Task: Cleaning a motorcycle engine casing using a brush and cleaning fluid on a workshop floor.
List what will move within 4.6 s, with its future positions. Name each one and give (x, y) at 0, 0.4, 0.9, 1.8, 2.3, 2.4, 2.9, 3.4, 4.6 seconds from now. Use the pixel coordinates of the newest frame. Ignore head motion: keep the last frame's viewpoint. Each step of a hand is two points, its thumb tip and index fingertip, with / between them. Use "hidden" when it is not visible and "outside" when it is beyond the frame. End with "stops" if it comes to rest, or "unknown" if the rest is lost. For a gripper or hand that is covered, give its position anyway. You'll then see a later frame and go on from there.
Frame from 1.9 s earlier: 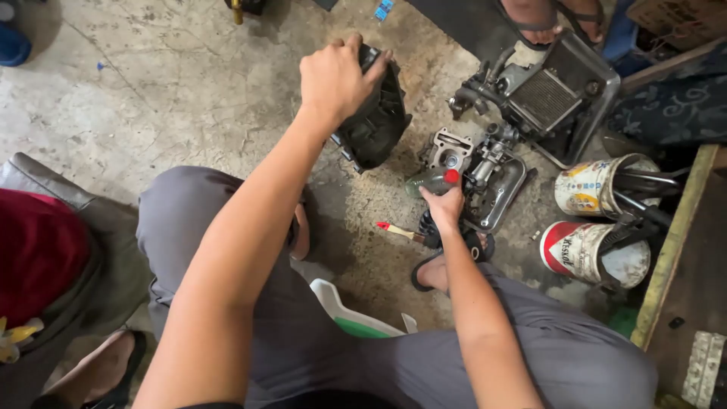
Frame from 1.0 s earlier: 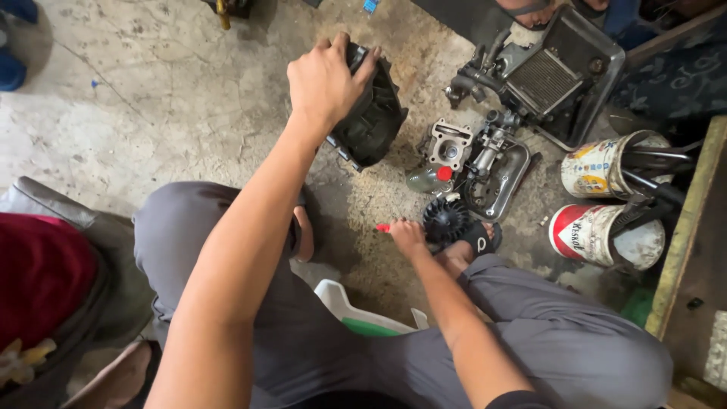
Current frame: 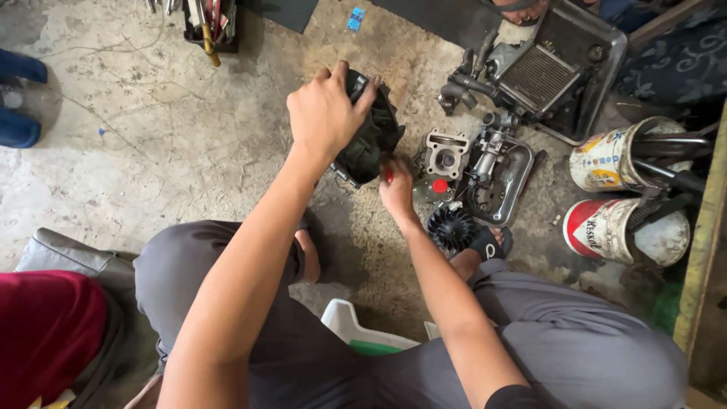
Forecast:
red-handled brush: (386, 170) (384, 176) (378, 179) (382, 178) (381, 173) (383, 175) (400, 176) (392, 181) (387, 181)
left hand: (374, 80)/(336, 66) (377, 80)/(337, 72) (379, 86)/(342, 71) (383, 93)/(352, 72) (383, 89)/(352, 74) (381, 92)/(349, 77) (382, 89)/(347, 67) (375, 94)/(336, 69) (385, 104)/(348, 74)
right hand: (382, 169)/(381, 159) (379, 180)/(376, 172) (377, 179)/(376, 165) (373, 179)/(382, 168) (377, 173)/(379, 164) (379, 169)/(382, 159) (392, 170)/(396, 168) (386, 176)/(386, 180) (383, 175)/(384, 168)

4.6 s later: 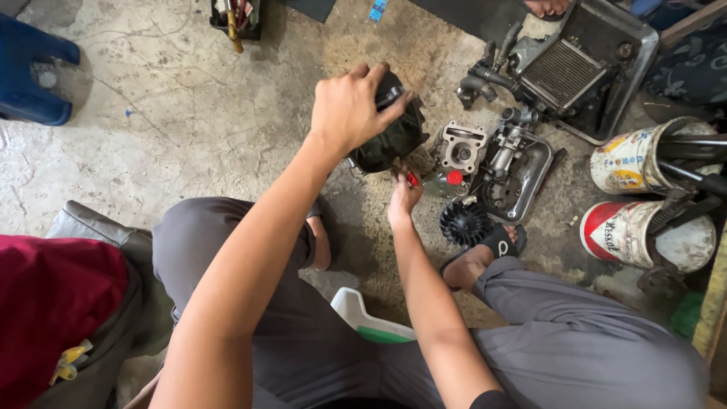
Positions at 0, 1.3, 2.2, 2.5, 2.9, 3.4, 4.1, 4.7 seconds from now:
right hand: (403, 169)/(405, 162) (399, 174)/(399, 168) (406, 168)/(403, 174) (411, 165)/(406, 173) (406, 172)/(403, 185) (415, 170)/(416, 165) (413, 173)/(407, 177) (417, 179)/(409, 178)

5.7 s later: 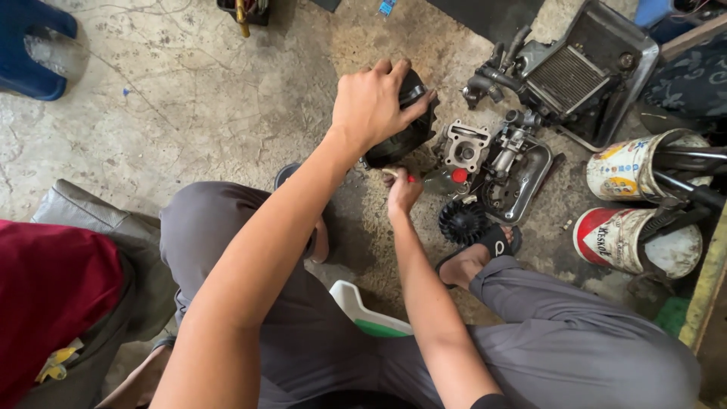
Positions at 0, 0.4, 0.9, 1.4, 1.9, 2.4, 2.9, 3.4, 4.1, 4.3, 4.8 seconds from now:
red-handled brush: (401, 175) (420, 161) (395, 171) (415, 163) (428, 150) (427, 147) (413, 167) (407, 162) stops
left hand: (432, 94)/(396, 62) (433, 86)/(395, 54) (430, 78)/(394, 56) (420, 72)/(386, 59) (416, 74)/(386, 56) (411, 73)/(379, 55) (400, 61)/(366, 49) (396, 61)/(364, 53) (408, 68)/(373, 55) stops
right hand: (399, 172)/(390, 167) (426, 160)/(432, 159) (390, 164)/(386, 159) (420, 163)/(413, 154) (433, 148)/(427, 139) (434, 146)/(421, 147) (421, 163)/(408, 164) (403, 154)/(404, 151) (393, 162)/(392, 162) (403, 156)/(400, 156) (409, 160)/(397, 162)

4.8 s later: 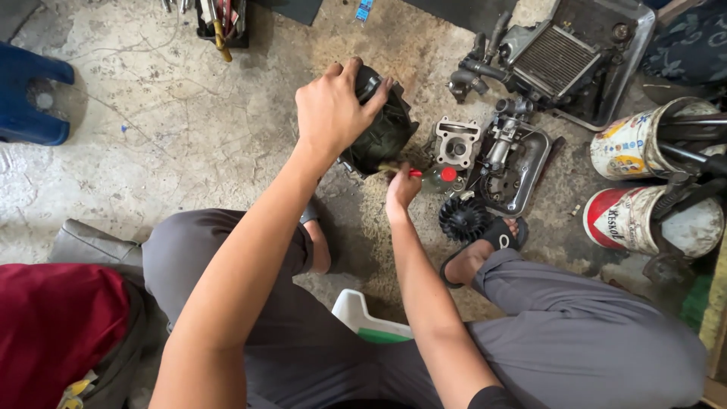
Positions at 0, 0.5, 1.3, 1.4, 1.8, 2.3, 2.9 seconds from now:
red-handled brush: (401, 170) (400, 177) (409, 174) (404, 171) (404, 171) (395, 173) (513, 169)
left hand: (387, 80)/(351, 68) (388, 82)/(352, 67) (389, 84)/(352, 70) (395, 86)/(359, 70) (399, 89)/(358, 68) (399, 85)/(364, 69) (423, 70)/(383, 49)
right hand: (406, 164)/(394, 168) (405, 173)/(397, 171) (406, 165)/(407, 159) (399, 163)/(399, 164) (400, 166)/(402, 158) (391, 167)/(392, 171) (529, 176)/(511, 153)

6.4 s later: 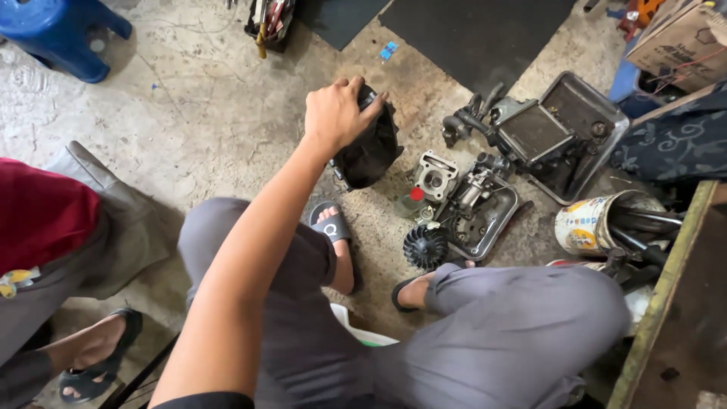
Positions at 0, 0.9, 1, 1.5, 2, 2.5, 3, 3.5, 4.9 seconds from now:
red-handled brush: hidden (399, 158) (389, 158) (393, 168) (406, 168) (385, 181) (368, 181) (382, 185) (375, 182)
left hand: (384, 93)/(353, 82) (364, 110)/(345, 95) (365, 110)/(346, 95) (373, 111)/(351, 95) (372, 93)/(345, 90) (377, 83)/(349, 85) (382, 86)/(354, 83) (379, 81)/(350, 85) (388, 91)/(355, 90)
right hand: (646, 274)/(671, 250) (391, 156)/(391, 160) (380, 156)/(384, 154) (384, 160)/(385, 156) (402, 161)/(400, 173) (380, 177)/(378, 181) (360, 179)/(365, 171) (376, 179)/(374, 182) (368, 180)/(371, 170)

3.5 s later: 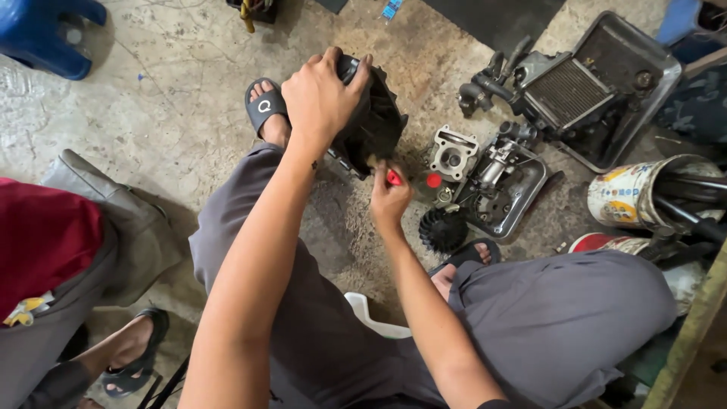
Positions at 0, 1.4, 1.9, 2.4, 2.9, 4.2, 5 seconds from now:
red-handled brush: (386, 172) (378, 168) (391, 174) (375, 169) (374, 166) (379, 164) (393, 156)
left hand: (367, 59)/(335, 66) (379, 70)/(342, 71) (366, 65)/(332, 69) (372, 67)/(339, 72) (373, 70)/(338, 70) (376, 70)/(340, 70) (377, 80)/(345, 68)
right hand: (378, 167)/(377, 169) (370, 166)/(372, 155) (389, 169)/(383, 171) (370, 164)/(369, 163) (363, 165)/(365, 159) (372, 162)/(373, 154) (392, 152)/(389, 142)

